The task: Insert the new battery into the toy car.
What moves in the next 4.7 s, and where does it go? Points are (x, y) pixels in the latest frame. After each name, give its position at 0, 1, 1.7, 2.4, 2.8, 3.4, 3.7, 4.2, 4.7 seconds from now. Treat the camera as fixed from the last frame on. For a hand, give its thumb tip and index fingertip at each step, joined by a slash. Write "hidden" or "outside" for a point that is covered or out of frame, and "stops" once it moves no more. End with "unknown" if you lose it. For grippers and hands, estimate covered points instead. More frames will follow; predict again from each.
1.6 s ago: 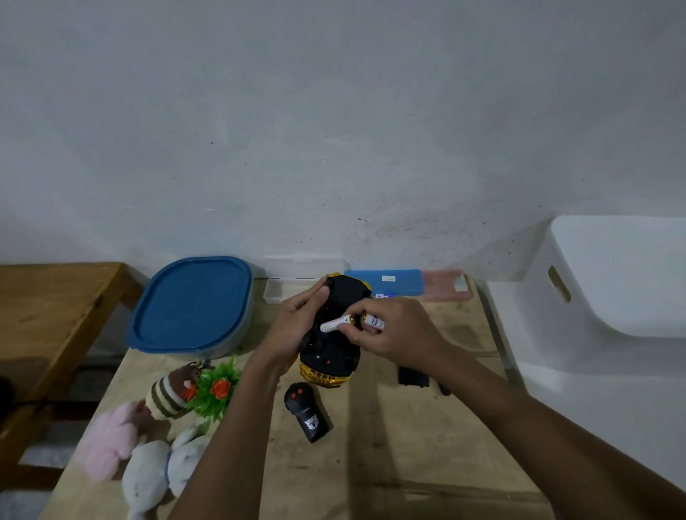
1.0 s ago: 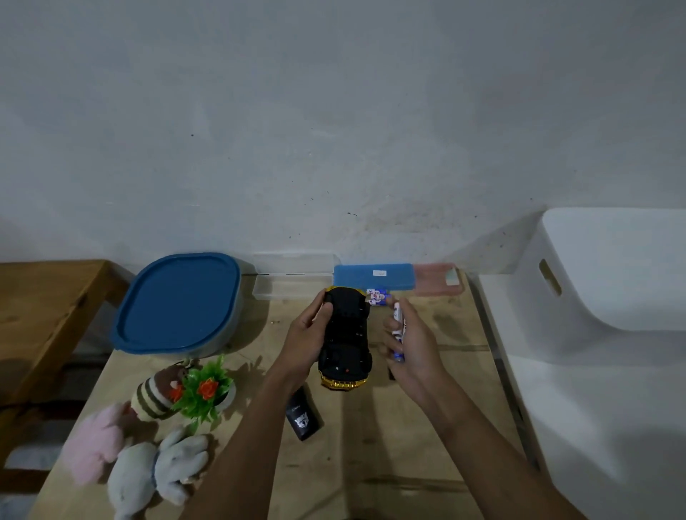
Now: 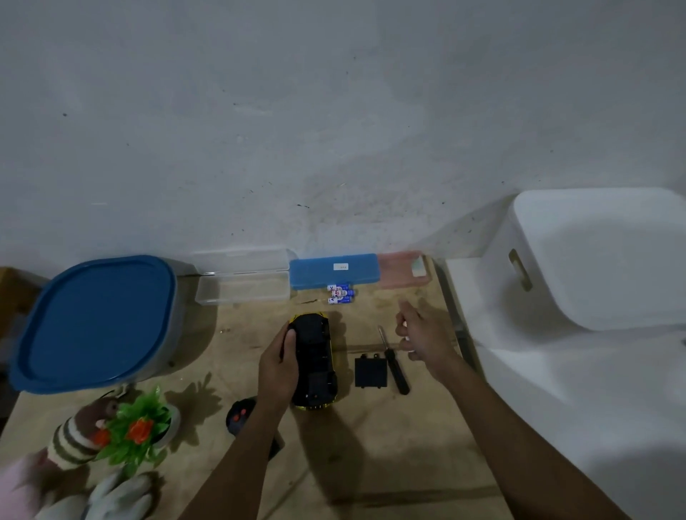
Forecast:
bunch of old batteries: hidden hidden (415, 254) (398, 274) (398, 268) stops
blue and white AA battery: (341, 300) (341, 300) (341, 300) (341, 300) (341, 300) (341, 300) (341, 300) (337, 300) (352, 308)
left hand: (291, 330)/(300, 320) (389, 285)/(394, 285) (386, 285)/(389, 296) (387, 285)/(390, 294) (381, 290)/(385, 289) (385, 285)/(388, 292) (387, 282)/(384, 286) (299, 310)/(282, 310) (303, 337)/(303, 338)
right hand: (402, 299)/(396, 323) (402, 281)/(403, 271) (401, 241)/(414, 242) (389, 274)/(386, 264) (412, 276)/(409, 272) (405, 274)/(418, 262) (410, 272)/(414, 261) (339, 302)/(337, 295) (349, 297)/(349, 284)

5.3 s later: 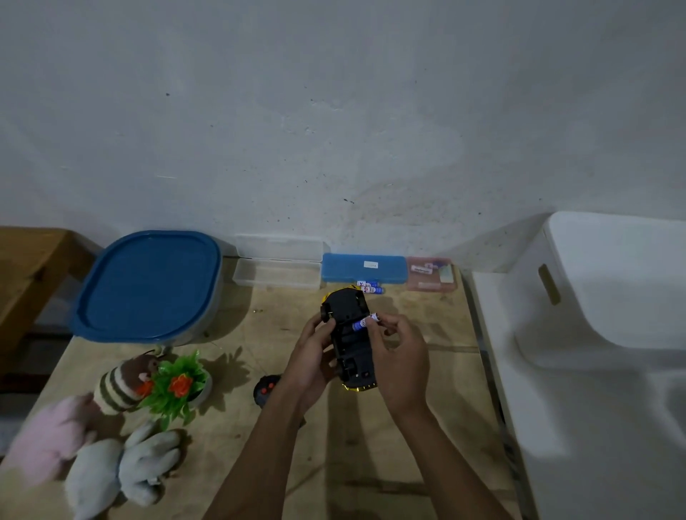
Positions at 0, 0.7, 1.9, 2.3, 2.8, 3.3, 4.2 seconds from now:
gold and black toy car: (350, 337) (358, 332) (325, 306) (331, 312) (336, 319) (341, 320) (320, 297)
blue and white AA battery: (364, 322) (361, 321) (322, 294) (334, 302) (340, 311) (342, 310) (317, 286)
blue and white AA battery: (372, 289) (372, 289) (370, 291) (337, 310) (333, 323) (345, 319) (320, 295)
left hand: (335, 321)/(338, 310) (347, 317)/(336, 293) (309, 292)/(298, 271) (321, 301)/(306, 272) (324, 308)/(312, 278) (324, 306)/(315, 275) (305, 283)/(293, 263)
right hand: (371, 320)/(374, 316) (368, 324)/(371, 328) (370, 286)/(363, 282) (336, 315)/(335, 299) (326, 325)/(334, 304) (329, 320)/(341, 305) (369, 300)/(365, 282)

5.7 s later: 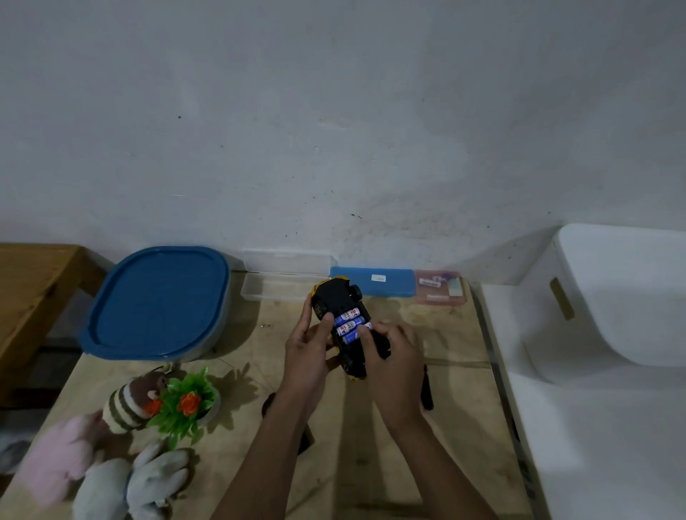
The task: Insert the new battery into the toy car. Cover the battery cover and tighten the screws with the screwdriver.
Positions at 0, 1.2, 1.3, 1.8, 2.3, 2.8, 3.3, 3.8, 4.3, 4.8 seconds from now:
gold and black toy car: (347, 326) (346, 336) (346, 336) (340, 336) (343, 334) (358, 343) (359, 352) (356, 354) (356, 356) (358, 351)
blue and white AA battery: (357, 333) (348, 345) (348, 345) (343, 345) (346, 341) (351, 352) (356, 364) hidden hidden hidden
black battery cover: hidden (404, 384) (405, 383) (401, 384) (398, 372) (363, 341) (360, 349) (357, 353) (356, 356) (360, 351)
left hand: (334, 315)/(317, 288) (329, 322)/(314, 291) (328, 323)/(314, 292) (323, 324)/(309, 295) (326, 319)/(311, 289) (341, 322)/(334, 292) (344, 327)/(341, 298) (341, 327)/(341, 300) (338, 329)/(344, 304) (349, 339)/(335, 302)
right hand: (364, 328)/(369, 327) (398, 382)/(412, 353) (402, 387)/(417, 358) (397, 385)/(409, 357) (399, 364)/(402, 361) (373, 322)/(370, 316) (370, 327)/(367, 321) (364, 333)/(362, 324) (363, 336)/(367, 322) (362, 343)/(358, 343)

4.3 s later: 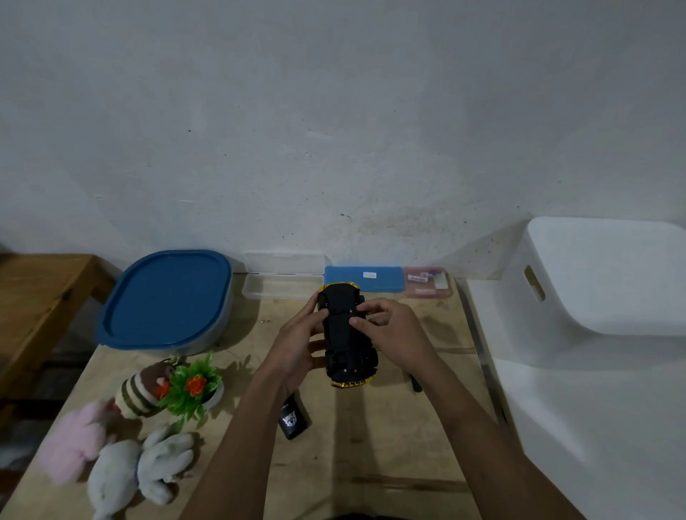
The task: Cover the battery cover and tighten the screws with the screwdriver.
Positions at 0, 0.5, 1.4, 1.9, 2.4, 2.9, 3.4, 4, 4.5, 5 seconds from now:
gold and black toy car: (346, 335) (349, 331) (346, 320) (342, 319) (343, 320) (344, 321) (342, 323) (342, 323) (341, 326) (331, 325)
black-handled screwdriver: (415, 382) (412, 360) (408, 322) (384, 321) (383, 321) (383, 321) (381, 313) (382, 313) (379, 314) (375, 315)
left hand: (329, 310)/(334, 288) (340, 319)/(327, 289) (339, 312)/(321, 279) (335, 310)/(316, 276) (337, 311)/(318, 276) (336, 312)/(316, 277) (336, 315)/(318, 276) (336, 316)/(319, 277) (336, 318)/(321, 278) (326, 318)/(311, 278)
right hand: (352, 316)/(356, 305) (351, 322)/(348, 325) (405, 322)/(399, 319) (380, 319)/(377, 316) (379, 318)/(377, 315) (380, 317)/(378, 319) (377, 311)/(387, 312) (384, 299)/(392, 313) (377, 304)/(385, 309) (374, 318)/(384, 310)

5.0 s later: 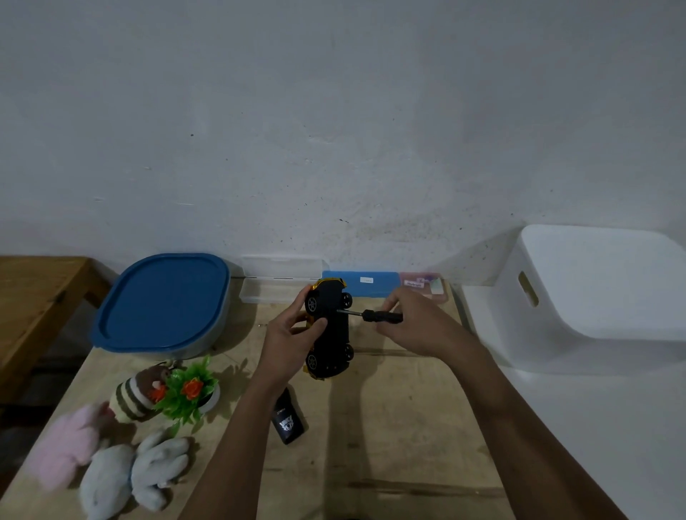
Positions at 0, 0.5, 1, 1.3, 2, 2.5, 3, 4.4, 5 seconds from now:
left hand: (324, 321)/(310, 281) (322, 324)/(310, 284) (325, 325)/(314, 286) (331, 329)/(320, 290) (332, 329)/(321, 290) (328, 324)/(317, 284) (322, 320)/(309, 281) (321, 314)/(309, 275) (328, 318)/(316, 276)
right hand: (371, 322)/(382, 313) (370, 307)/(381, 330) (365, 324)/(377, 322) (372, 313)/(383, 326) (378, 311)/(386, 330) (373, 327)/(383, 320) (372, 313)/(379, 320) (367, 312)/(381, 315) (373, 306)/(379, 325)

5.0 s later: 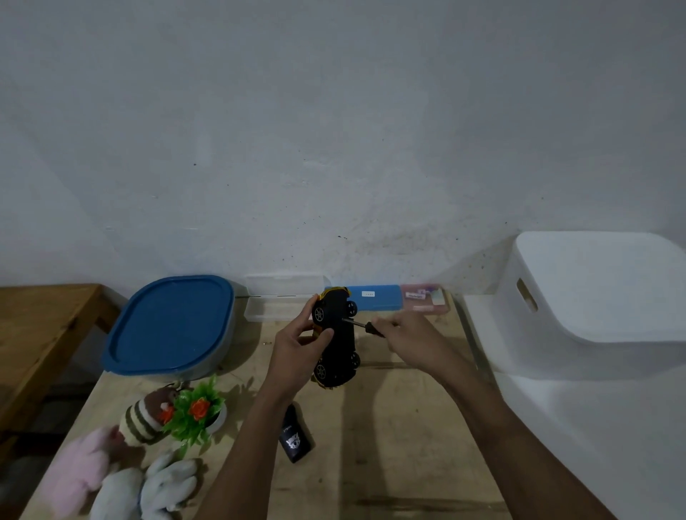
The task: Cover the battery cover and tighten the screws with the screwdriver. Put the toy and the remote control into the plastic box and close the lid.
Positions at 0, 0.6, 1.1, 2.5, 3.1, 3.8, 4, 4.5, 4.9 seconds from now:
gold and black toy car: (336, 337) (334, 336) (334, 334) (362, 396) (358, 401) stops
black-handled screwdriver: (373, 328) (375, 336) (382, 327) (413, 343) (331, 310) (277, 308) (277, 308) hidden hidden
left hand: (329, 332)/(316, 292) (329, 331)/(321, 290) (328, 327)/(313, 289) (374, 370)/(349, 359) (268, 307)/(256, 318) (257, 305)/(245, 314) (253, 307)/(267, 325) (266, 323)/(270, 340) (258, 296)/(257, 313)
right hand: (372, 318)/(379, 337) (365, 332)/(371, 343) (377, 318)/(378, 344) (396, 352)/(400, 361) (329, 312)/(330, 322) (287, 304)/(287, 287) (285, 297)/(292, 277) (297, 336)/(289, 311) (297, 324)/(290, 300)

